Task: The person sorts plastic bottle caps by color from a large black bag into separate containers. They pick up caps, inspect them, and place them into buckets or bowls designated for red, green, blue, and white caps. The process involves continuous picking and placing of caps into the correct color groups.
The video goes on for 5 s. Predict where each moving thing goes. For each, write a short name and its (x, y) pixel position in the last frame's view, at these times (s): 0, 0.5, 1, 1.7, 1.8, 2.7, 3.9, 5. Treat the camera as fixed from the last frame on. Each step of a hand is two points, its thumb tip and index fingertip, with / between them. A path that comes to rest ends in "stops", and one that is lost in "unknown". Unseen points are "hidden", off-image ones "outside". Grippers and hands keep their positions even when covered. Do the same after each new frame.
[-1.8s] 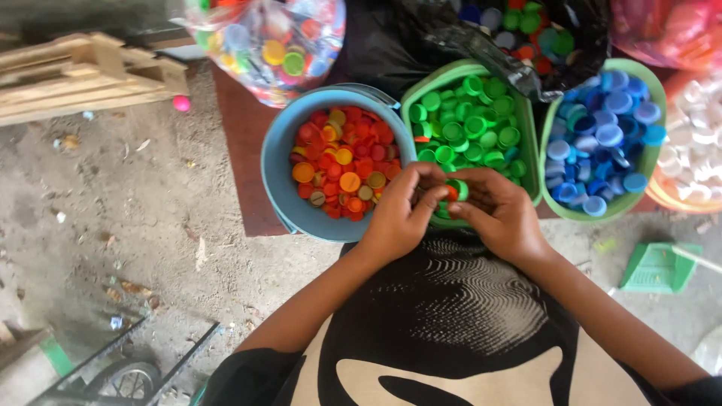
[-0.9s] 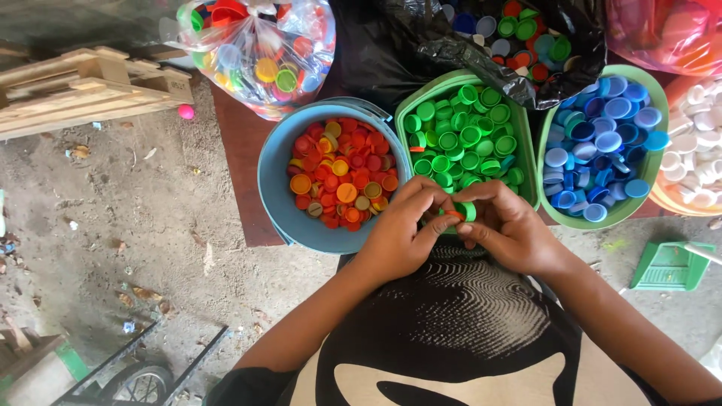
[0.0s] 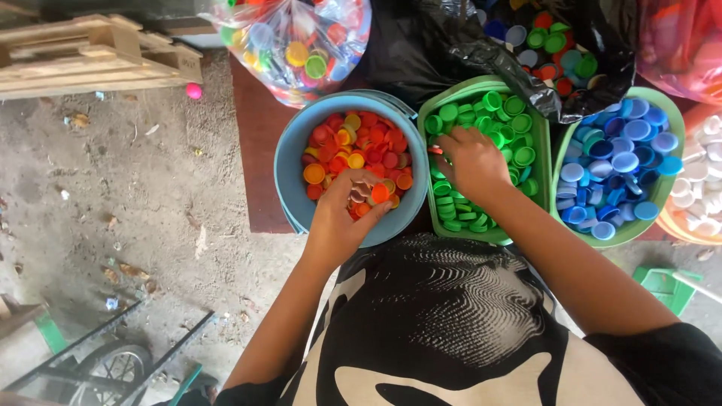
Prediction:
orange bottle cap: (435, 150) (418, 168) hidden hidden hidden hidden hidden hidden
left hand: (390, 205)/(371, 183) (353, 185)/(351, 188) (401, 203)/(414, 169) (452, 198)/(447, 171) (457, 188)/(438, 145) (428, 163)/(409, 117) (435, 168)/(412, 122) (427, 168)/(400, 124)
right hand: (439, 166)/(437, 147) (445, 190)/(439, 158) (537, 223)/(530, 206) (573, 220)/(574, 210) (613, 203)/(629, 178) (653, 174)/(641, 162) (544, 82)/(535, 73) (515, 101)/(494, 81)

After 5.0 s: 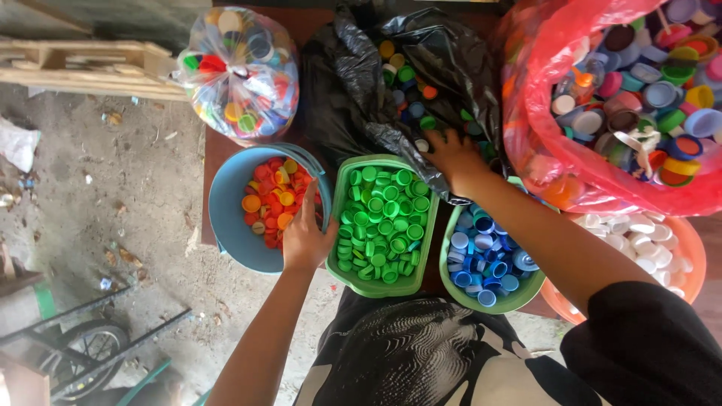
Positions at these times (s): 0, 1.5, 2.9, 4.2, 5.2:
handful of mixed bottle caps: hidden hidden hidden (453, 157) (327, 247)
left hand: (334, 219)/(312, 178) (335, 220)/(313, 177) (325, 221)/(299, 174) (315, 247)/(295, 200) (318, 216)/(345, 208)
right hand: (434, 174)/(419, 153) (443, 131)/(442, 126) (465, 186)/(435, 134) (446, 154)/(449, 145) (321, 252)/(313, 228)

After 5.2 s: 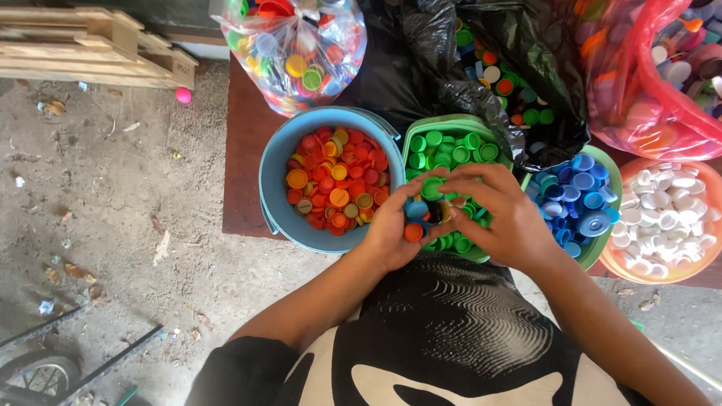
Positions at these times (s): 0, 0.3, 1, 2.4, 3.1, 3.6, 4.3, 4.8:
handful of mixed bottle caps: (424, 214) (422, 230) (424, 233) (423, 239) (431, 240) (433, 239) (437, 243) (427, 233)
white bottle cap: hidden hidden hidden (471, 215) (469, 220) (530, 207) hidden hidden
yellow bottle cap: hidden (439, 228) (442, 232) hidden hidden (465, 218) (484, 222) (417, 190)
black bottle cap: (434, 212) (431, 229) (431, 230) (442, 219) hidden hidden hidden hidden
orange bottle cap: (413, 232) (408, 250) (412, 253) (418, 252) (425, 260) (426, 257) (425, 258) (418, 249)
left hand: (415, 182)/(438, 172) (415, 195)/(440, 195) (424, 209)/(450, 205) (433, 212)/(459, 209) (455, 212)/(453, 230) (454, 211)/(455, 220) (460, 220)/(470, 227) (432, 211)/(456, 201)
right hand: (452, 213)/(444, 188) (458, 215)/(454, 200) (453, 227)/(435, 198) (470, 233)/(461, 197) (469, 230)/(470, 206) (532, 221)/(530, 196) (481, 236)/(476, 210) (487, 216)/(462, 169)

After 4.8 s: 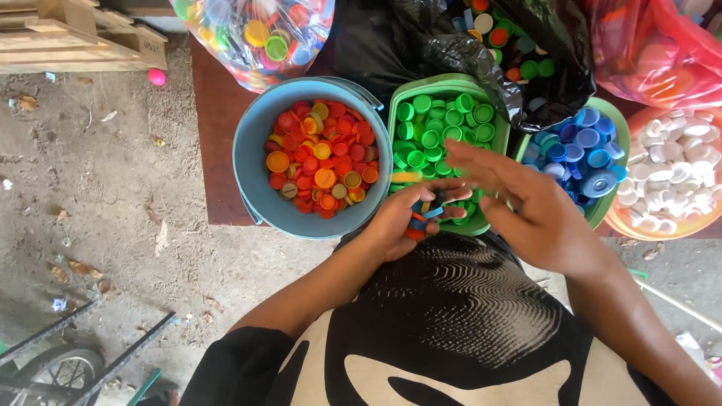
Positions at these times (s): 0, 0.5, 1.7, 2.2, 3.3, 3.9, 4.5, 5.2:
handful of mixed bottle caps: (422, 218) (420, 218) (414, 213) (417, 217) (415, 215) (423, 209) stops
yellow bottle cap: (425, 206) (423, 207) (367, 200) hidden hidden hidden hidden hidden
black bottle cap: hidden (441, 206) (438, 201) (471, 181) hidden hidden hidden hidden
dark blue bottle cap: hidden hidden (412, 220) (416, 223) (415, 215) (437, 211) hidden hidden
orange bottle cap: (414, 235) (414, 233) (410, 229) (414, 231) (416, 224) (424, 208) (433, 191) (439, 201)
right hand: (484, 202)/(456, 151) (435, 221)/(440, 198) (444, 191)/(436, 149) (468, 199)/(472, 167) (553, 197)/(567, 180) (437, 227)/(428, 198) (581, 193)/(576, 193) (446, 220)/(445, 175)

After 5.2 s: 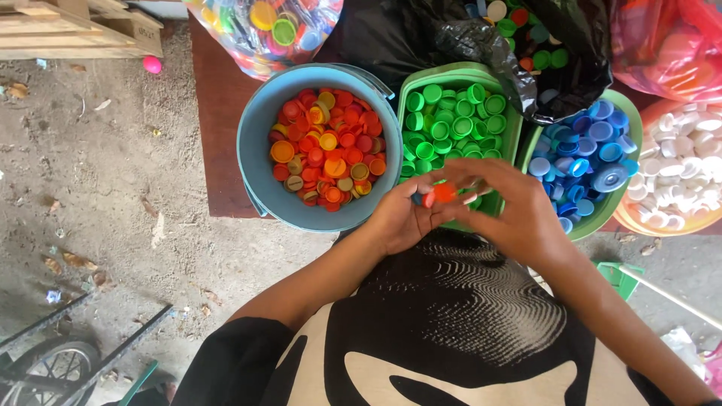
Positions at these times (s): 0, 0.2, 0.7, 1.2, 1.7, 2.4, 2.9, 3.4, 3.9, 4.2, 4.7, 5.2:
orange bottle cap: (429, 200) (427, 199) (453, 191) (333, 169) hidden hidden hidden hidden hidden hidden hidden hidden
light blue bottle cap: (417, 198) (414, 199) (425, 199) (425, 197) (550, 169) hidden hidden hidden hidden hidden hidden hidden
left hand: (432, 186)/(462, 171) (430, 183)/(460, 169) (430, 186)/(456, 178) (432, 177)/(464, 172) (423, 164)/(454, 158) (419, 165)/(442, 151) (420, 164)/(439, 148) (422, 164)/(439, 147) (419, 162)/(437, 145) (419, 160)/(438, 147) (422, 163)/(439, 148) (429, 163)/(444, 147)
right hand: (451, 212)/(450, 165) (440, 213)/(442, 180) (444, 208)/(439, 179) (442, 212)/(438, 181) (639, 197)/(653, 179) (485, 43)/(488, 1) (466, 35)/(439, 12) (473, 52)/(444, 34) (495, 75)/(474, 38) (510, 104)/(475, 61) (500, 104)/(475, 77) (489, 69)/(489, 49)

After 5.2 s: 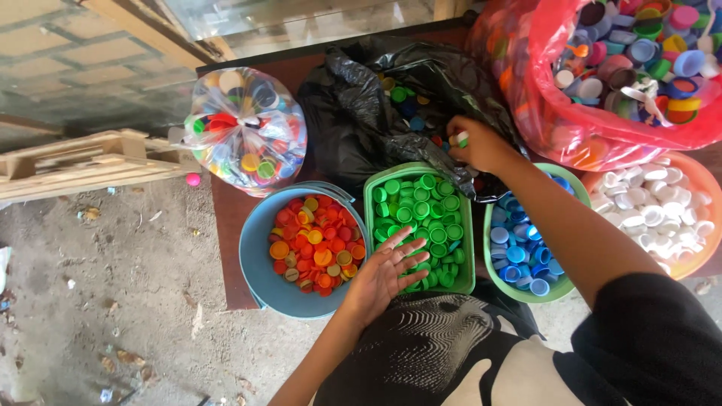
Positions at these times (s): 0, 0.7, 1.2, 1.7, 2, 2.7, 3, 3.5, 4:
handful of mixed bottle caps: (458, 140) (396, 255) (381, 268) (391, 275) (399, 262) (397, 274) (403, 278) (406, 278) (408, 284)
orange bottle cap: hidden (390, 212) (391, 193) stops
orange bottle cap: hidden hidden hidden hidden hidden (398, 259) (404, 264) (422, 256) (427, 264)
left hand: (390, 248)/(410, 230) (376, 229)/(402, 211) (366, 245)/(392, 223) (384, 243)/(408, 226) (380, 240)/(403, 225) (379, 248)/(401, 232) (394, 257)/(415, 241) (398, 262)/(420, 246) (405, 263)/(428, 253)
right hand: (452, 155)/(449, 139) (392, 281)/(380, 266) (371, 289)/(360, 258) (381, 300)/(374, 282) (417, 281)/(414, 277) (412, 281)/(399, 266) (412, 285)/(401, 258) (426, 263)/(423, 249) (429, 270)/(425, 258)

